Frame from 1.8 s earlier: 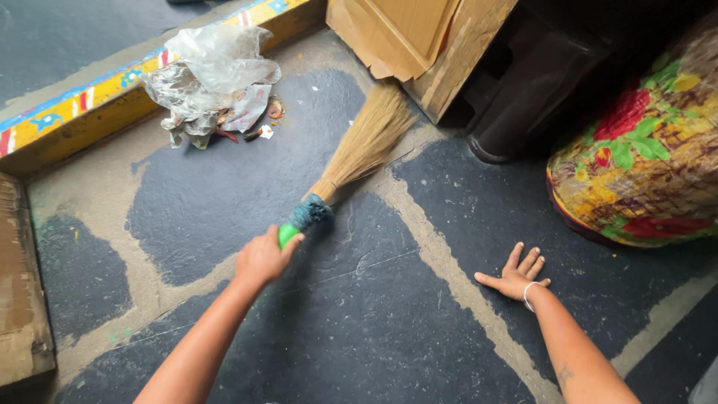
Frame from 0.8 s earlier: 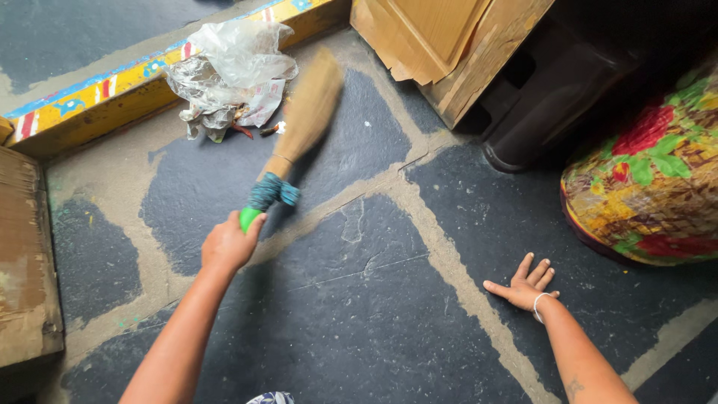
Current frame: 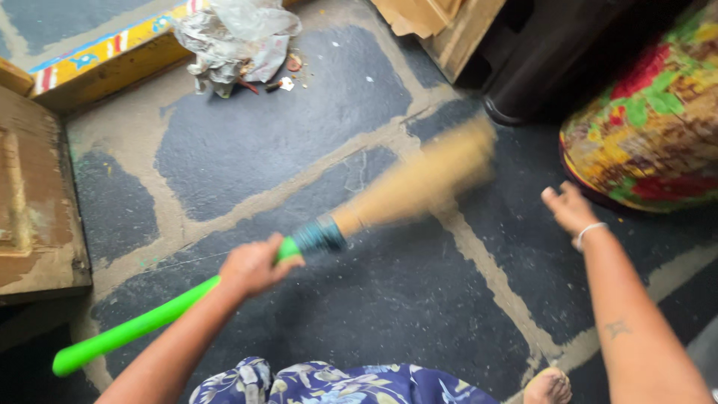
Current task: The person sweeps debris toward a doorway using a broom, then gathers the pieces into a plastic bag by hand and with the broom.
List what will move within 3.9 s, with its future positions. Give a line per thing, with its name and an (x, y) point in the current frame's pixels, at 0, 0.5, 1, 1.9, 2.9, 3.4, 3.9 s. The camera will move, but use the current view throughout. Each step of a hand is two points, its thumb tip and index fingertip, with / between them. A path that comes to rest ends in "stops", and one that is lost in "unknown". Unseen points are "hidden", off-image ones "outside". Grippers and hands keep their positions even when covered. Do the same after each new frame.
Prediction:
grass broom with green handle: (316, 237) (303, 263) (332, 266) (314, 284) (258, 199) (337, 243) (322, 220)
left hand: (300, 263)/(277, 250) (282, 282)/(264, 262) (316, 289)/(289, 279) (297, 301)/(274, 289) (263, 227)/(235, 230) (320, 259)/(294, 251) (308, 241)/(286, 234)
right hand: (543, 194)/(562, 186) (530, 212)/(550, 197) (471, 258)/(510, 215) (469, 263)/(510, 210) stops

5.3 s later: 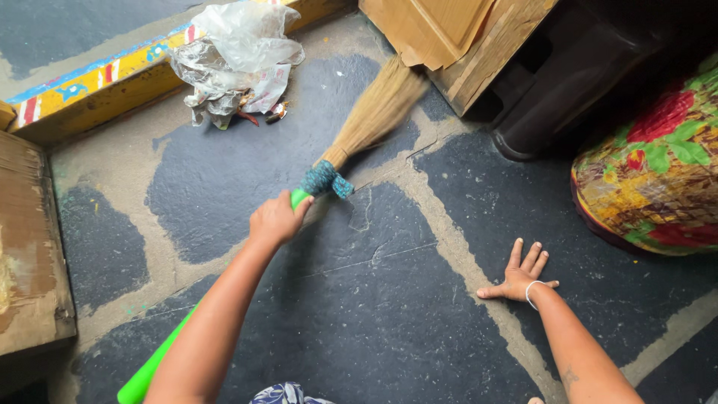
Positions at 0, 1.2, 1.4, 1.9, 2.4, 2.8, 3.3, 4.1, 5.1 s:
grass broom with green handle: (319, 178) (322, 179) (302, 147) (241, 197) (312, 194) (282, 186) (315, 177) (291, 143) (239, 236)
left hand: (309, 197)/(287, 201) (311, 197)/(290, 202) (296, 165)/(278, 178) (240, 220)/(227, 233) (300, 214)/(279, 217) (270, 204)/(250, 212) (305, 194)/(280, 191) (289, 166)/(261, 166) (236, 266)/(204, 273)
right hand: (477, 295)/(521, 242) (477, 290)/(521, 238) (478, 291)/(522, 239) (479, 288)/(522, 238) (477, 290)/(521, 240) (476, 289)/(521, 239) (475, 290)/(520, 238) (475, 290)/(519, 238) (461, 271)/(493, 235)

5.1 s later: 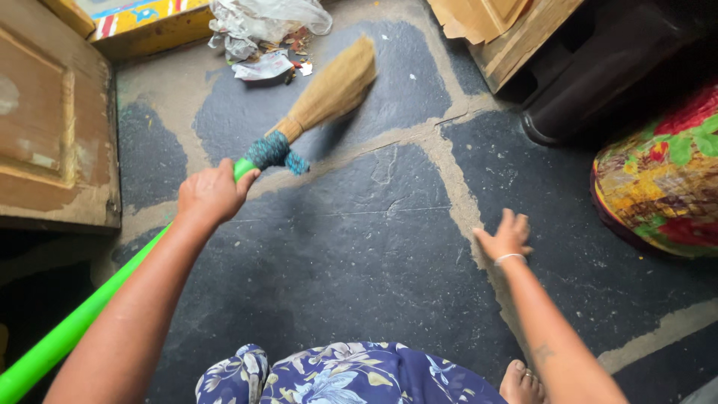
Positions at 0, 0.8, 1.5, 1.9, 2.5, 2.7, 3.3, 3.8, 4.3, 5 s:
grass broom with green handle: (267, 150) (342, 224) (346, 203) (374, 57) (511, 105) (471, 219) (436, 205) (386, 167) (327, 154) (321, 175)
left hand: (260, 175)/(230, 177) (320, 255)/(303, 242) (326, 262)/(318, 221) (294, 183)/(284, 159) (266, 187)/(261, 168) (242, 199)/(234, 177) (227, 234)/(213, 219) (313, 305)/(274, 271) (340, 316)/(280, 268) (341, 306)/(285, 259)
right hand: (466, 237)/(504, 210) (327, 232)/(322, 245) (327, 208)/(329, 216) (345, 120)/(393, 73) (516, 157)/(526, 130) (497, 242)/(480, 208) (458, 224)/(467, 193) (405, 195)/(418, 176) (349, 179)/(367, 160) (346, 183)/(367, 166)

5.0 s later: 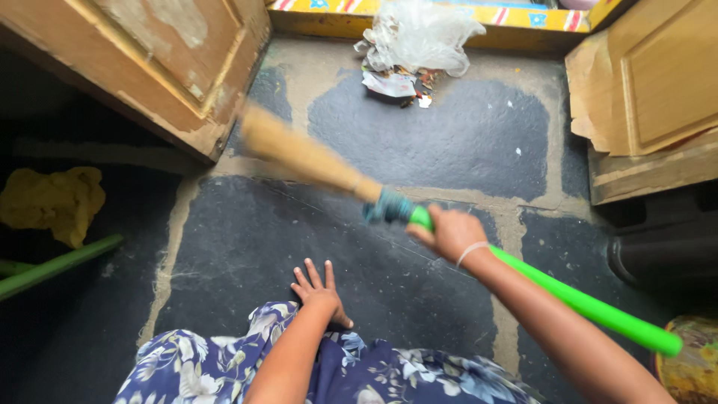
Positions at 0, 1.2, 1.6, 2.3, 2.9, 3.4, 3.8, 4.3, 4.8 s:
grass broom with green handle: (393, 205) (377, 203) (345, 183) (400, 166) (385, 175) (379, 189) (425, 182) (442, 254) (413, 228)
left hand: (353, 326)/(324, 259) (337, 98)/(336, 71) (251, 85)/(238, 44) (239, 82)/(226, 31) (242, 86)/(244, 31) (232, 93)/(233, 38) (228, 94)/(233, 43) (234, 94)/(239, 44) (237, 98)/(239, 50)
right hand: (412, 224)/(437, 216) (352, 206)/(381, 206) (330, 182)/(354, 188) (366, 171)/(381, 184) (358, 173)/(374, 179) (357, 193)/(373, 203) (396, 195)/(420, 197) (420, 258)/(447, 250) (399, 230)/(429, 231)

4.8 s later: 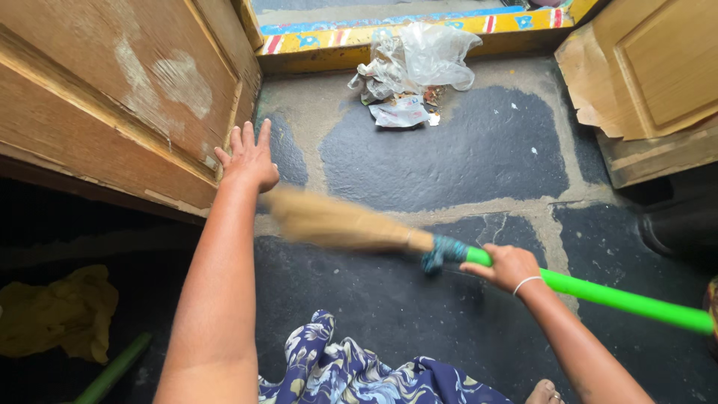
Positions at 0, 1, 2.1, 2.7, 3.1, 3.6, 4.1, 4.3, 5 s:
grass broom with green handle: (448, 249) (391, 219) (412, 219) (475, 224) (485, 221) stops
clear plastic bag: hidden hidden (466, 84) (466, 84) (466, 84) (466, 84) (466, 84) (466, 84) outside
white plastic bag: (438, 55) (438, 55) (438, 55) (438, 55) (438, 55) (642, 161) (574, 100) (596, 81) (597, 102)
left hand: (270, 168)/(264, 119) (278, 164)/(276, 119) (282, 159)/(280, 112) (360, 145)/(351, 101) (338, 165)/(353, 134) (360, 200)/(363, 169) (466, 141)/(470, 131) (462, 134)/(463, 133) (511, 119)/(514, 115)
right hand: (463, 268)/(490, 261) (405, 239)/(425, 239) (424, 240)/(439, 248) (502, 249)/(526, 238) (535, 231)/(558, 207) (556, 171)/(587, 164) (520, 144)/(519, 137) (552, 142)/(547, 140) (561, 177)/(555, 166)

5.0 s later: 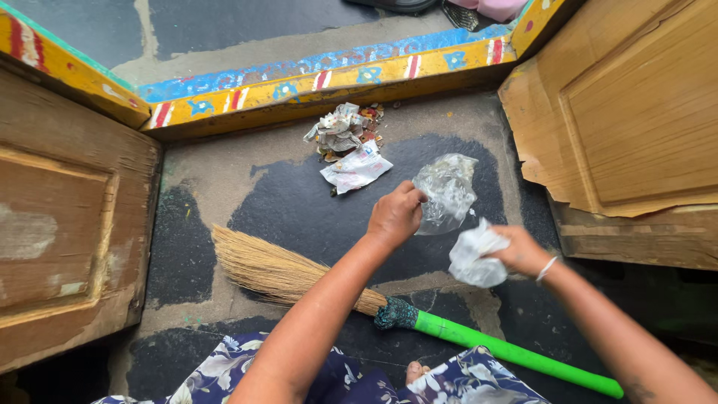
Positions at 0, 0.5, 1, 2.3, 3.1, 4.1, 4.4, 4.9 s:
clear plastic bag: (444, 193) (507, 230) (467, 270) (181, 123) (216, 143) (196, 115) (203, 121) (209, 133)
white plastic bag: (478, 255) (510, 239) hidden hidden hidden hidden hidden hidden
white and pink wrapper: (357, 168) (357, 168) (357, 168) (366, 143) hidden hidden hidden hidden
crumpled newspaper: (339, 129) (339, 129) (339, 129) (339, 129) (339, 129) (345, 130) (301, 174) hidden
left hand: (420, 206)/(424, 201) (463, 218)/(454, 175) (478, 277)/(515, 227) (271, 178)/(280, 124) (284, 215)/(311, 172) (261, 172)/(265, 115) (267, 185)/(276, 128) (276, 207)/(302, 159)
right hand: (484, 254)/(480, 238) (475, 194)/(462, 179) (417, 211)/(407, 194) (372, 160)/(375, 154) (303, 169)/(282, 163) (334, 142)/(345, 119) (305, 169)/(308, 159) (266, 178)/(266, 165)

